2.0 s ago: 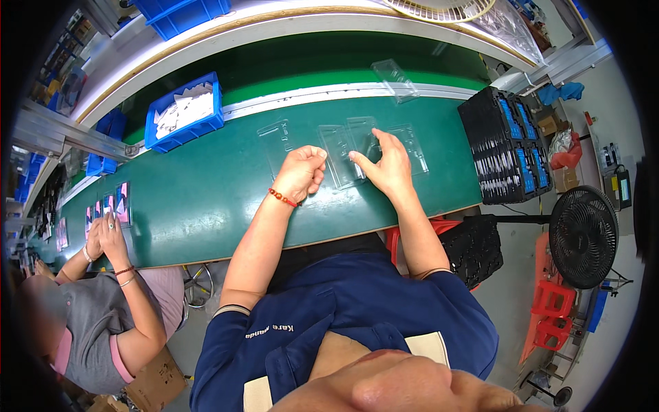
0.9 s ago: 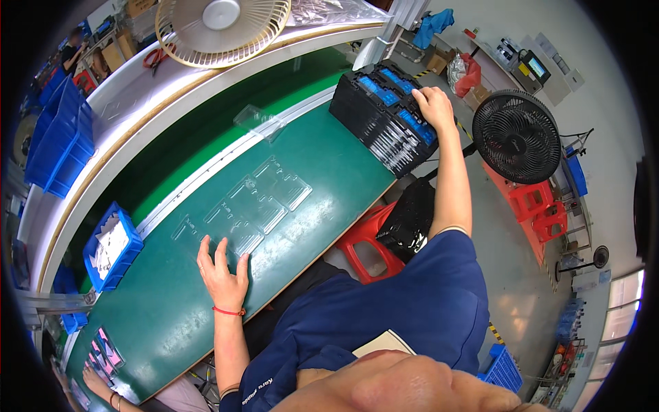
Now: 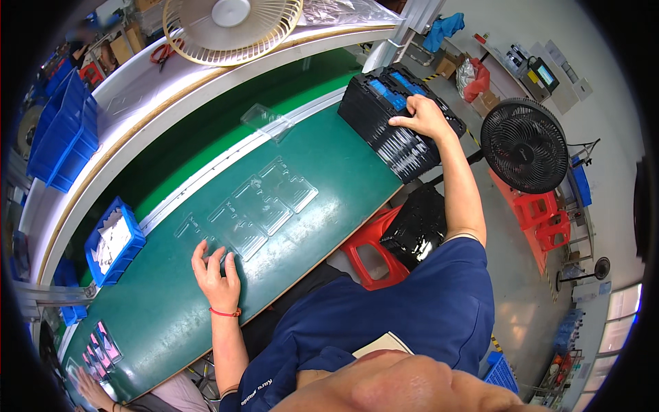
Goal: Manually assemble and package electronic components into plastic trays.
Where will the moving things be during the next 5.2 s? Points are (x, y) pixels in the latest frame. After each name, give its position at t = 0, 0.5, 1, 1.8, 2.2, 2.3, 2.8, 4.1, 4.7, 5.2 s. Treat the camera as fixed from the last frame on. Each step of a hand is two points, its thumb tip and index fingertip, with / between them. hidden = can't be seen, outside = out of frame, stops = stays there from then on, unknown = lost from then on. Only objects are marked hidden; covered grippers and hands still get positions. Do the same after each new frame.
clear plastic tray: (238, 231) (238, 231) (238, 231) (238, 231) (238, 231) (238, 231) (238, 231) (238, 231) (219, 249) (181, 300)
blue and black battery: hidden hidden hidden (221, 271) (179, 302) (176, 286) (140, 316) stops
blue and black battery: (417, 124) hidden hidden hidden (186, 284) (186, 294) (188, 282) hidden (212, 252) (191, 292)
blue and black battery: (407, 84) (401, 81) hidden hidden hidden hidden (176, 296) (193, 276) stops
blue and black battery: (387, 94) (387, 94) (392, 101) hidden hidden hidden (176, 297) (215, 251) (261, 199) (237, 223)
left hand: (228, 255)/(222, 250) (219, 255)/(216, 253) (221, 255)/(218, 253) (285, 248)/(271, 217) (225, 274)/(216, 254) (214, 282)/(202, 262) (216, 279)/(206, 263) (248, 248)/(217, 226) (247, 252)/(229, 230) (125, 239)/(116, 238)
right hand: (392, 124)/(418, 115) (379, 74)/(397, 74) (359, 90)/(375, 81) (222, 226)/(241, 211) (208, 243)/(203, 233) (200, 230)/(195, 221) (200, 247)/(187, 232) (242, 229)/(240, 211) (272, 193)/(279, 181) (256, 213)/(260, 203)

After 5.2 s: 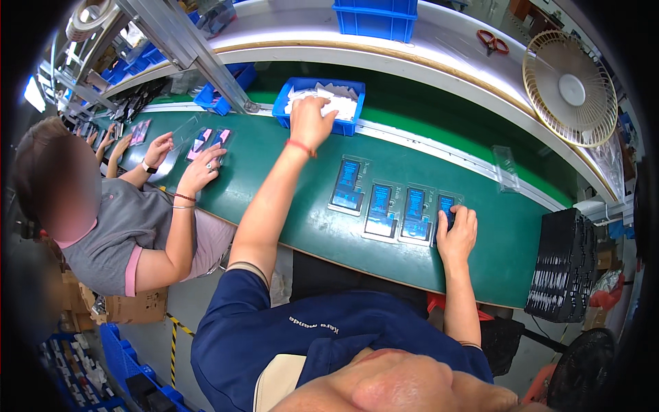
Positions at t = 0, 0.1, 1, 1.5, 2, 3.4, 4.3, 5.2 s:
blue and black battery: (446, 210) (445, 210) (447, 211) (450, 225) stops
bunch of white paper triangles: hidden hidden (316, 87) (318, 107) (324, 167) (356, 185) (372, 186) (341, 111)
white paper triangle: hidden hidden hidden hidden (352, 169) hidden (350, 183) (350, 183)
white paper triangle: hidden hidden hidden hidden hidden (370, 192) (420, 205) (418, 211)
left hand: (336, 113)/(328, 103) (339, 106)/(330, 94) (320, 85)/(317, 85) (328, 105)/(328, 102) (324, 167)/(328, 162) (366, 189)/(361, 180) (379, 190)/(380, 184) (363, 144)/(353, 114)
right hand: (444, 214)/(454, 211) (444, 214)/(454, 211) (442, 213)/(452, 211) (410, 193)/(420, 185) (357, 173)/(359, 171) (372, 221)/(378, 211) (432, 214)/(434, 209) (424, 255)/(438, 209)

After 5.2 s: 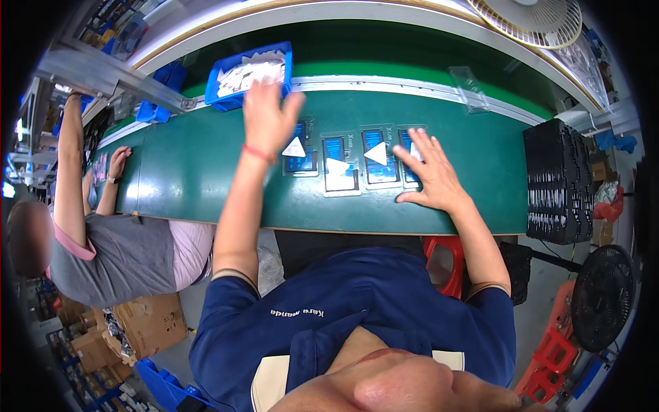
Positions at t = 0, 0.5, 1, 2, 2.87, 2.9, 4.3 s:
clear plastic tray: (301, 151) (195, 153) (156, 173) stops
clear plastic tray: (340, 164) (221, 157) (169, 165) stops
clear plastic tray: (379, 158) (248, 158) (188, 163) (190, 171) stops
clear plastic tray: (413, 154) (279, 145) (213, 163) stops
blue and black battery: (299, 153) (193, 152) (156, 173) stops
blue and black battery: (338, 162) (216, 152) (168, 164) (173, 167) stops
blue and black battery: (378, 159) (247, 159) (188, 164) (190, 171) stops
blue and black battery: (411, 156) (277, 145) (213, 164) stops
white paper triangle: (295, 148) (203, 163) (152, 176) (156, 170) stops
white paper triangle: (337, 167) (224, 166) (206, 166) (170, 166) stops
white paper triangle: (377, 153) (248, 155) (187, 160) stops
white paper triangle: (415, 152) (279, 152) (210, 158) stops
black molded tray: (576, 179) (576, 179) (576, 179) (532, 293) hidden hidden hidden
large clear plastic bag: (269, 270) (269, 270) (269, 270) (269, 270) (269, 270) (269, 270) (272, 338)
left hand: (298, 103)/(278, 77) (231, 165)/(218, 146) (179, 167)/(171, 154) (327, 206)/(331, 198) (307, 250)/(305, 248) (302, 250)/(301, 250) (285, 299)/(285, 298)
right hand: (398, 197)/(398, 146) (270, 188)/(261, 147) (347, 132)/(346, 108) (525, 260)/(532, 264) (460, 212)/(469, 199) (472, 226)/(480, 212) (365, 190)/(360, 175)

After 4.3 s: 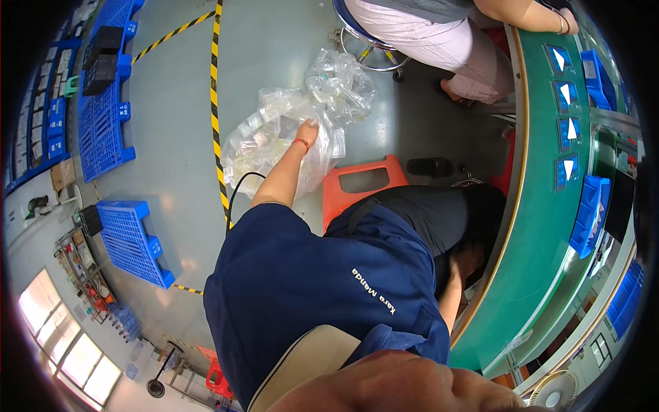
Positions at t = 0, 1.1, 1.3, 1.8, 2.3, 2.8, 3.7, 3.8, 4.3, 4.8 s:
large clear plastic bag: (280, 142) (432, 144) (461, 163) (429, 157) (419, 148) (415, 149) (423, 161) (441, 170) (412, 176) (418, 91)
stack of clear plastic trays: hidden hidden hidden hidden hidden (412, 131) (387, 124) (393, 143) (479, 197) (565, 285)
left hand: (312, 126)/(311, 123) (371, 137)/(373, 146) (388, 168)/(391, 176) (377, 152)/(386, 137) (392, 150)/(416, 126) (379, 154)/(408, 130) (350, 120)/(391, 89) (340, 143)/(389, 108) (446, 197)/(462, 138) (541, 270)/(566, 286)
right hand: (459, 244)/(471, 239) (347, 165)/(370, 150) (372, 174)/(380, 175) (371, 205)/(378, 196) (364, 211)/(368, 201) (363, 204)/(366, 194) (394, 187)/(396, 179) (397, 183)/(398, 173) (398, 166)/(397, 153) (386, 141)/(388, 125)

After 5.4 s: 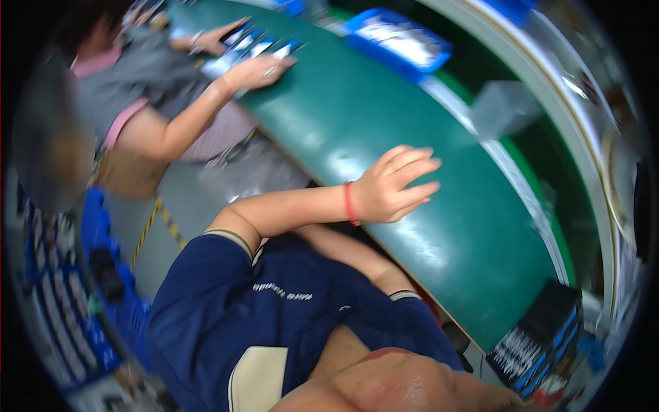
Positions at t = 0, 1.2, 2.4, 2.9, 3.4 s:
large clear plastic bag: (252, 177) (249, 226) (253, 211) (252, 197) (241, 201)
stack of clear plastic trays: hidden (261, 204) (238, 215) (202, 249) (340, 182)
left hand: (417, 197)/(429, 185) (262, 196)/(242, 186) (233, 207)/(238, 209) (185, 260)/(200, 234) (309, 175)/(373, 156)
right hand: (264, 212)/(265, 202) (262, 263)/(256, 261) (269, 243)/(267, 239) (280, 216)/(278, 214) (266, 214)/(264, 211)

